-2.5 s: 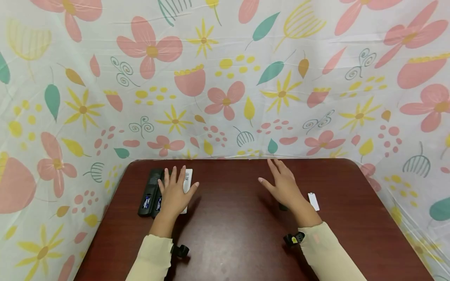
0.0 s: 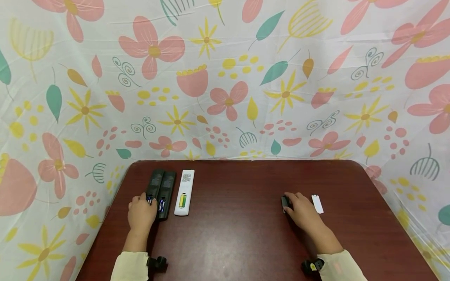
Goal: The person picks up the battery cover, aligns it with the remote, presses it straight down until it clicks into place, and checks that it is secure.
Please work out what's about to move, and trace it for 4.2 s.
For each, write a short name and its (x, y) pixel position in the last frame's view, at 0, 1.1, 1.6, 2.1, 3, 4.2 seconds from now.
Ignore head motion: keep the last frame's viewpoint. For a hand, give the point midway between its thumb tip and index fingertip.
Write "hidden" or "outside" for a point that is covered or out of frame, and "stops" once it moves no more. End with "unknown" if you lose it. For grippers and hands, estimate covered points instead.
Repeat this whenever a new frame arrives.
black remote control: (153, 192) (152, 192) (150, 193) (148, 192) (159, 190) (181, 188)
black battery cover: (285, 204) (281, 203) (278, 204) (278, 204) (273, 203) (264, 202)
left hand: (156, 197) (156, 198) (153, 197) (150, 196) (159, 193) (184, 190)
right hand: (292, 200) (290, 206) (290, 208) (289, 207) (284, 207) (274, 205)

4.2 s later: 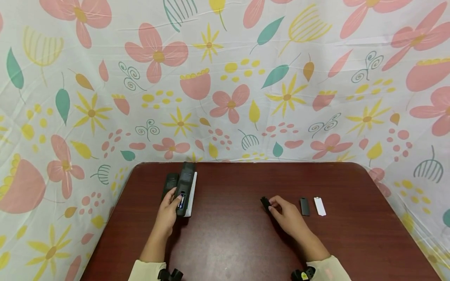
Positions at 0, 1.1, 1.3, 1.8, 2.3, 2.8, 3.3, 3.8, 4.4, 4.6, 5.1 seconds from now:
black remote control: (184, 189) (208, 189) (211, 190) (219, 191) (225, 192) (231, 193) stops
black battery cover: (266, 203) (258, 201) (256, 202) (252, 201) (245, 200) (239, 200) (234, 200) (232, 201) stops
left hand: (187, 191) (211, 196) (216, 197) (224, 201) (228, 203) (234, 204) stops
right hand: (276, 206) (268, 204) (266, 204) (259, 198) (253, 197) (247, 197) (243, 197) (241, 198) stops

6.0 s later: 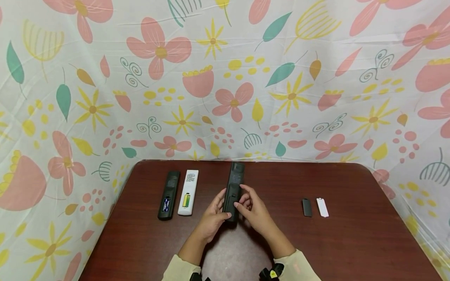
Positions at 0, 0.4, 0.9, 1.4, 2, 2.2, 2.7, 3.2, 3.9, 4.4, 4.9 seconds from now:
black remote control: (233, 191) (234, 192) (234, 192) (233, 195) (232, 196) (233, 196) (232, 195) (229, 196) (226, 198) stops
black battery cover: (232, 203) (232, 203) (233, 203) (232, 206) (232, 206) (233, 206) (232, 207) (230, 207) (226, 208) stops
left hand: (236, 201) (236, 201) (238, 203) (237, 202) (237, 202) (238, 203) (237, 202) (235, 201) (230, 201) (229, 202) (226, 203)
right hand: (244, 194) (247, 192) (246, 191) (244, 193) (243, 194) (244, 194) (244, 194) (243, 195) (238, 202) (237, 205) (235, 208)

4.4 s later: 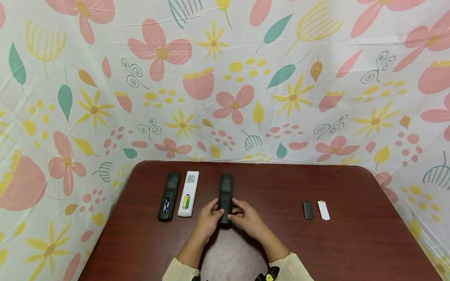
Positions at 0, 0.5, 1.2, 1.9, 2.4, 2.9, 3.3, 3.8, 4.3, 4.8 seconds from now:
left hand: (229, 204) (227, 205) (225, 205) (225, 205) (224, 202) (217, 196) (213, 194) (205, 193) (198, 194) (189, 193)
right hand: (237, 207) (235, 210) (233, 213) (233, 211) (235, 206) (239, 204) (243, 203) (253, 201) (264, 200) (273, 199)

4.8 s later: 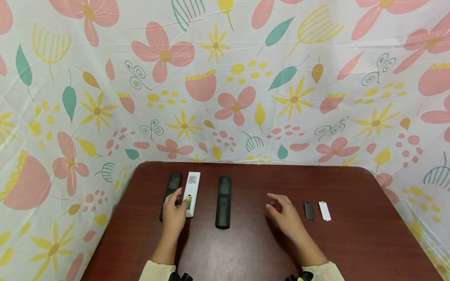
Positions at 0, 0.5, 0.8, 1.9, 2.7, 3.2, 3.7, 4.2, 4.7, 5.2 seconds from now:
left hand: (191, 194) (183, 194) (177, 196) (172, 203) stops
right hand: (274, 200) (286, 197) (292, 198) (308, 202) (315, 207) stops

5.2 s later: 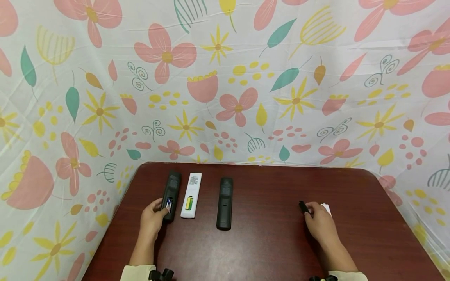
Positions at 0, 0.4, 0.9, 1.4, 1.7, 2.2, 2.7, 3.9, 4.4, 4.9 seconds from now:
black remote control: (171, 196) (171, 194) (174, 192) (177, 190) (180, 189) (185, 187) (192, 186) (211, 185) (216, 184) (223, 184)
black battery cover: (304, 208) (303, 206) (299, 205) (296, 204) (294, 204) (291, 202) (286, 200) (272, 197) (265, 195) (258, 193)
left hand: (173, 203) (174, 201) (177, 199) (181, 197) (183, 197) (187, 196) (194, 197) (212, 199) (218, 199) (224, 199)
right hand: (314, 210) (312, 209) (309, 208) (306, 207) (304, 207) (300, 205) (295, 203) (281, 197) (274, 196) (267, 193)

